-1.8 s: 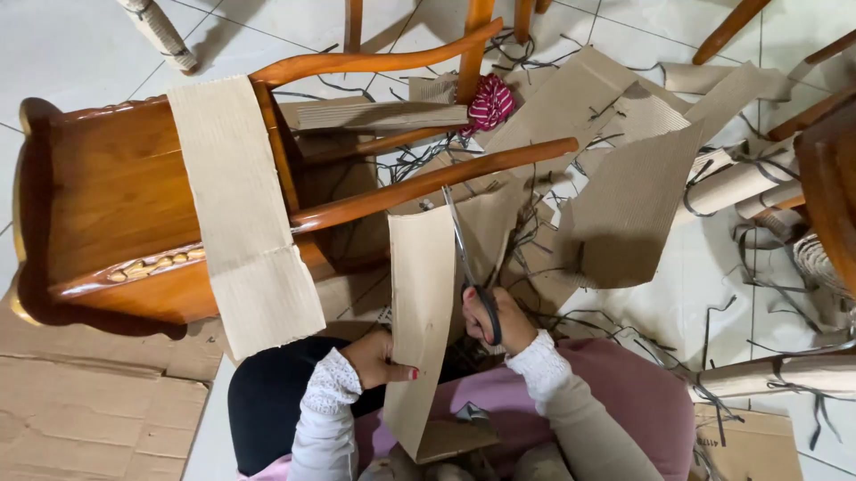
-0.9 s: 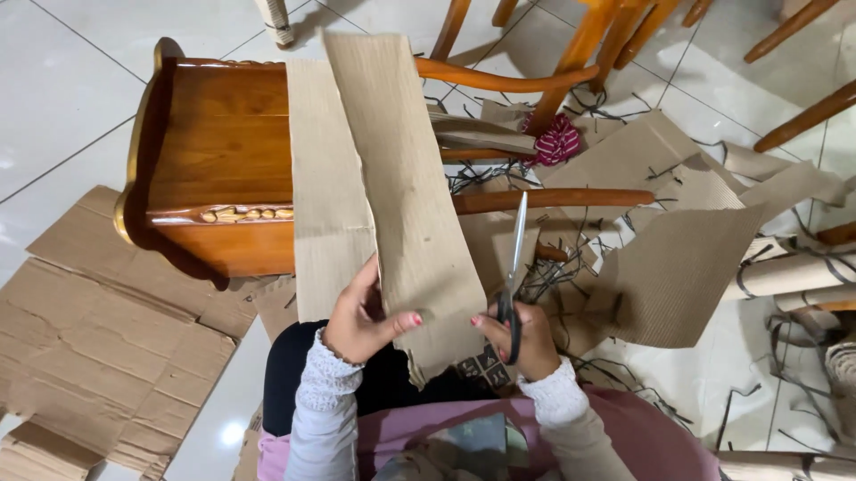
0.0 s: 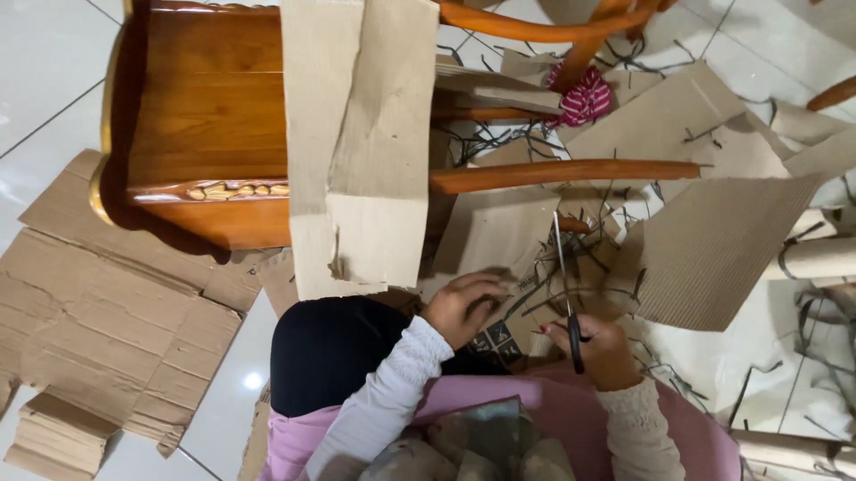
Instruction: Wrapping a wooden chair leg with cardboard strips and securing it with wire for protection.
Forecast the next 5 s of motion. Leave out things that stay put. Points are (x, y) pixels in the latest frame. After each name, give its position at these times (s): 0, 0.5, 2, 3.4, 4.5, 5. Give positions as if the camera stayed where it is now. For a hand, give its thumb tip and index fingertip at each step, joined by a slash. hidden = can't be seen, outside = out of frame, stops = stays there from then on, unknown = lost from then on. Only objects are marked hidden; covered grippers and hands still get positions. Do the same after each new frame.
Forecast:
black-handled scissors: (567, 301) (561, 294) (566, 303) (547, 295) (580, 292) (592, 290)
creased cardboard strip: (492, 238) (501, 243) (564, 222) (581, 198) (605, 242) (608, 266)
left hand: (492, 300)/(510, 287) (452, 290)/(421, 242) (498, 258)/(491, 234) (520, 280)/(512, 256) (539, 331)/(538, 324) (538, 345)/(542, 327)
right hand: (543, 319)/(554, 324) (569, 333)/(581, 338) (535, 320)/(554, 346) (546, 319)/(548, 370) (574, 313)/(569, 351) (584, 305)/(576, 354)

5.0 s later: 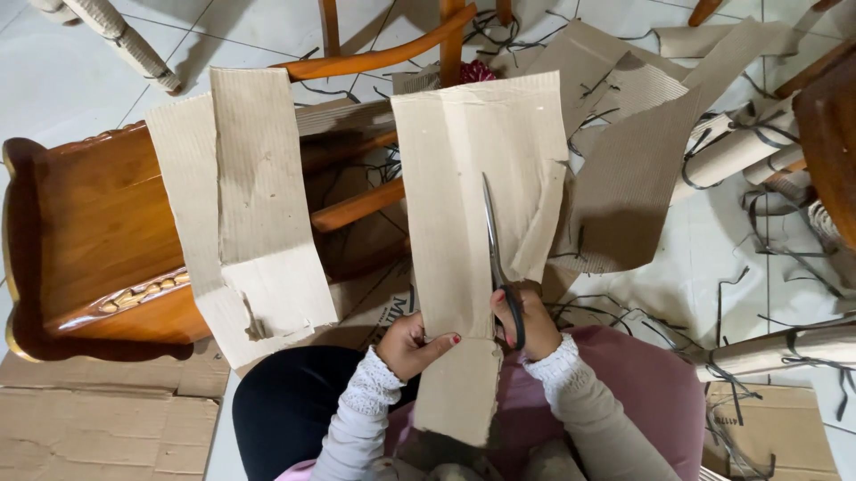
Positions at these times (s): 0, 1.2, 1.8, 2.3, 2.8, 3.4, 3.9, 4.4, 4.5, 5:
black-handled scissors: (498, 267) (503, 268) (519, 262) (536, 255) (606, 237) (554, 242) (505, 249) (500, 254) (499, 255) (495, 259)
creased cardboard strip: (457, 247) (465, 259) (471, 295) (485, 316) (541, 291) (500, 297) (457, 289) (467, 301) (484, 301) (425, 287)
left hand: (460, 336)/(461, 318) (448, 286)/(427, 258) (450, 322)/(438, 291) (467, 341)/(464, 306) (527, 303)/(525, 272) (483, 293)/(478, 271) (435, 294)/(432, 277) (442, 307)/(425, 286) (464, 324)/(440, 300) (410, 309)/(392, 281)
right hand: (492, 284)/(506, 331) (492, 287)/(507, 323) (511, 278)/(514, 320) (529, 274)/(532, 319) (609, 244)/(608, 293) (545, 266)/(552, 289) (488, 259)/(475, 267) (455, 309)/(457, 313) (474, 299)/(477, 300) (467, 290)/(471, 292)

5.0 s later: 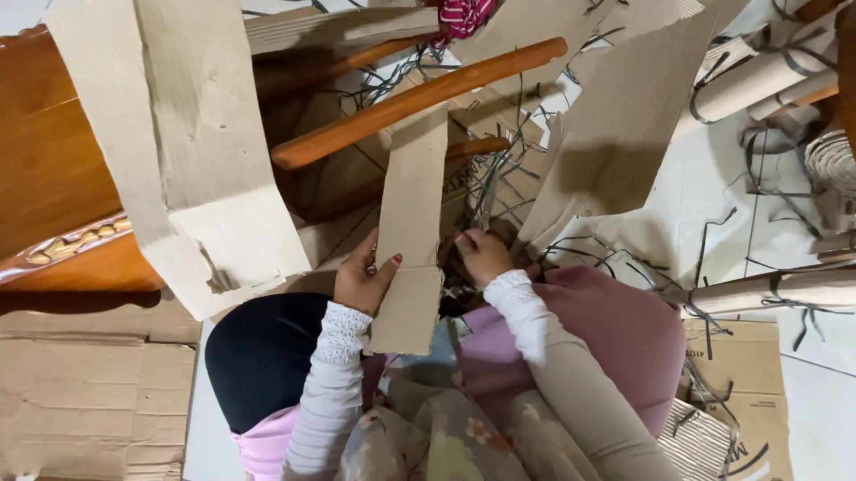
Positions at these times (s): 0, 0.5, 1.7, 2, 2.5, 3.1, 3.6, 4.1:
black-handled scissors: (484, 203) (488, 202) (529, 199) hidden hidden hidden hidden hidden
creased cardboard strip: (411, 234) (413, 224) (464, 242) (474, 250) (572, 209) (514, 184) outside (512, 55)
left hand: (394, 258)/(374, 228) (400, 246)/(376, 220) (436, 265)/(420, 231) (438, 296)/(426, 261) (401, 332)/(383, 300) (297, 340)/(245, 302) (181, 290)/(178, 287) (226, 295)/(140, 296)
right hand: (454, 236)/(459, 237) (478, 250)/(477, 220) (456, 225)/(461, 227) (470, 263)/(479, 247) (496, 275)/(515, 246) (453, 230)/(470, 209) (243, 14)/(257, 23) (456, 106)/(472, 81)

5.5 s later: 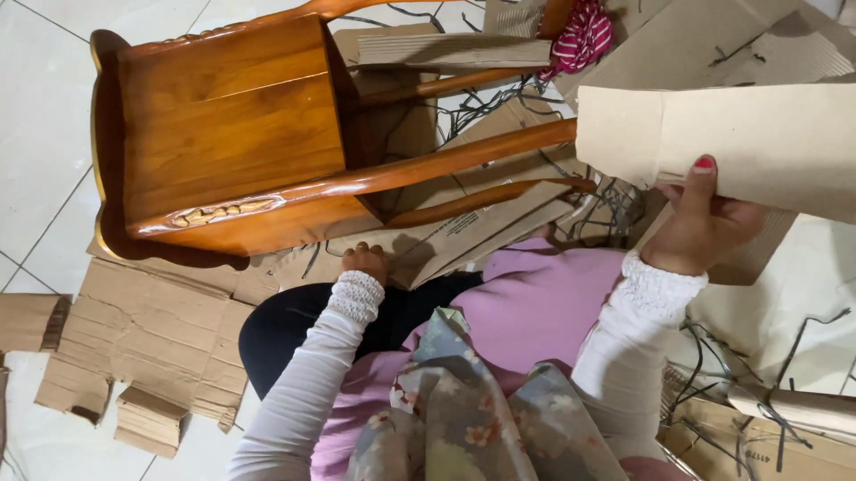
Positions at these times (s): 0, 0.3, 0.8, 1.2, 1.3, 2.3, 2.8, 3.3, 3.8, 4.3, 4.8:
cardboard strip with torn end: (475, 234) (480, 238) (459, 246) stops
creased cardboard strip: (736, 144) (659, 128) (531, 134) (504, 126) (504, 129) (532, 139) (530, 142) (533, 143) (537, 139) (576, 140) (593, 131)
bunch of dark wire ties: hidden hidden hidden hidden hidden hidden hidden hidden (620, 200) (580, 223) (601, 222)
left hand: (379, 261)/(376, 258) (408, 274)/(417, 245) (412, 196)/(410, 209) (387, 188)/(386, 205) (386, 193)/(404, 219) (464, 173)/(444, 141) (466, 180)/(430, 158) (462, 182)/(428, 160) (479, 177)/(473, 124) (536, 162)/(566, 126) (557, 154)/(591, 132)
right hand: (704, 162)/(726, 152) (618, 153)/(638, 131) (474, 171)/(474, 210) (472, 177)/(476, 123) (482, 173)/(467, 124) (498, 166)/(516, 117) (510, 138)/(521, 127) (513, 178)/(528, 112) (599, 224)/(605, 207) (591, 218)/(625, 190) (603, 213)/(608, 215)

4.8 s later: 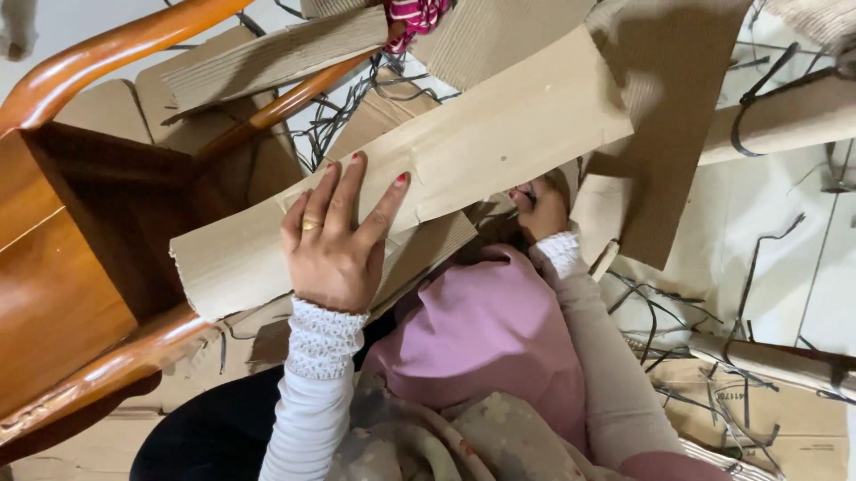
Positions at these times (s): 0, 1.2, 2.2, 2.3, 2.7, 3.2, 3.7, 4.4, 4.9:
creased cardboard strip: (415, 174) (256, 290) (265, 286) (271, 284) (269, 278) (279, 269) (302, 260) (286, 231) (267, 243)
bunch of dark wire ties: (515, 200) (301, 360) (296, 367) (300, 377) (308, 359) (319, 387) (250, 259) (205, 281) (184, 299)
left hand: (385, 212)/(407, 182) (203, 299)/(230, 295) (174, 271)/(192, 258) (180, 271)/(187, 252) (228, 301)/(189, 259) (229, 269)/(184, 249) (248, 301)/(199, 260) (242, 280)/(216, 266) (229, 297)/(194, 261)
right hand: (513, 191)/(521, 189) (334, 368)/(327, 323) (233, 324)/(219, 271) (204, 329)/(220, 332) (239, 256)/(223, 254) (216, 281)/(228, 279) (289, 287)/(226, 266) (258, 301)/(223, 294) (204, 308)/(192, 295)

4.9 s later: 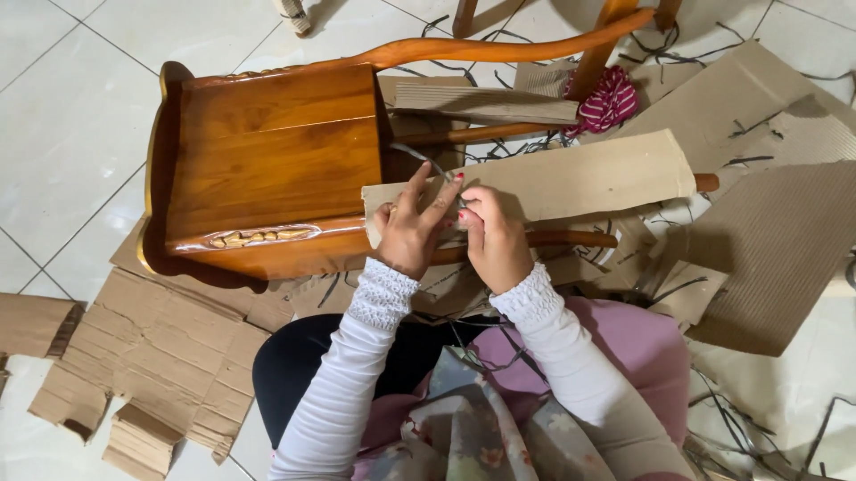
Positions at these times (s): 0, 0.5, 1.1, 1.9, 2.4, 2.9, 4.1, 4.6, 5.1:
creased cardboard strip: (530, 187) (537, 194) (545, 190) (561, 195) (555, 198) (552, 200) (546, 196) stops
bunch of dark wire ties: (457, 198) (458, 213) (467, 212) (458, 228) (441, 241) (435, 249) (445, 234) (442, 242) (439, 236)
left hand: (452, 221)/(460, 182) (442, 215)/(453, 190) (465, 219)/(458, 192) (458, 217)/(451, 195) (443, 225)/(459, 217) (441, 233)/(452, 230) (441, 226)/(442, 222) (444, 228)/(432, 232) (442, 231)/(432, 231)
right hand: (466, 210)/(464, 198) (459, 220)/(459, 201) (471, 223)/(471, 195) (449, 242)/(452, 237) (431, 257)/(430, 265) (430, 264)/(435, 271) (443, 245)/(443, 240) (437, 249)/(447, 223) (448, 232)/(442, 223)

